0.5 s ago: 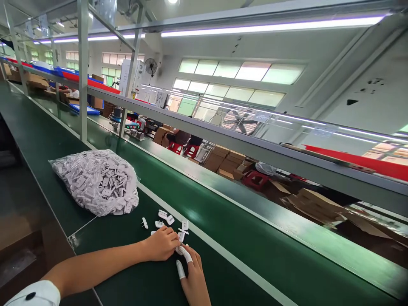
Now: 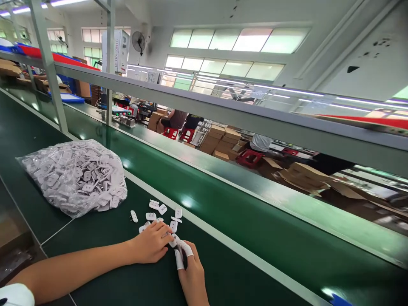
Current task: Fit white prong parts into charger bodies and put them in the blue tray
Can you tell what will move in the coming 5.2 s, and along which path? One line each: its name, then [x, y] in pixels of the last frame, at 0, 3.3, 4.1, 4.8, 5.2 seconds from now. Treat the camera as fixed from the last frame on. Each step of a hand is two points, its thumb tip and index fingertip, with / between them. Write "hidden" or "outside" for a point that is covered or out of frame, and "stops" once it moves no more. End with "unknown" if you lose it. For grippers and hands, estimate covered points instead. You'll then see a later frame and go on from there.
white prong part: [174, 241] [175, 254] [173, 255] [173, 251] [174, 250]
left hand: [166, 247]/[173, 241] [169, 250]/[174, 248] [169, 245]/[172, 252] [170, 254]/[174, 249] [170, 245]/[175, 249]
right hand: [181, 251]/[176, 241] [180, 262]/[177, 259] [174, 261]/[173, 259] [177, 259]/[177, 255] [177, 259]/[174, 244]

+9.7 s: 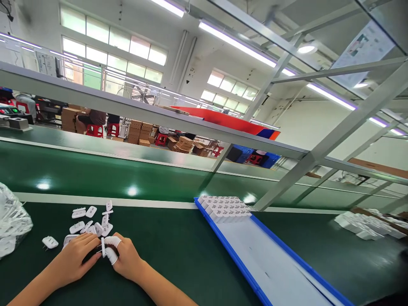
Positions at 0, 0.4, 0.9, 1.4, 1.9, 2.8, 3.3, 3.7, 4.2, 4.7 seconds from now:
white prong part: [103, 247] [103, 247] [103, 244] [104, 243] [103, 242] [106, 241] stops
left hand: [99, 252]/[101, 250] [100, 250]/[101, 250] [100, 248]/[101, 250] [100, 247]/[101, 248] [99, 246]/[102, 246] [101, 244]/[104, 238] [99, 244]/[103, 239] [98, 246]/[99, 244] [104, 250]/[101, 242] [102, 248]/[103, 235]
right hand: [107, 251]/[101, 245] [108, 249]/[101, 242] [108, 252]/[102, 242] [101, 257]/[100, 239] [102, 256]/[101, 239] [105, 252]/[103, 238] [105, 251]/[104, 237] [106, 248]/[103, 238] [112, 244]/[104, 235] [114, 244]/[105, 234]

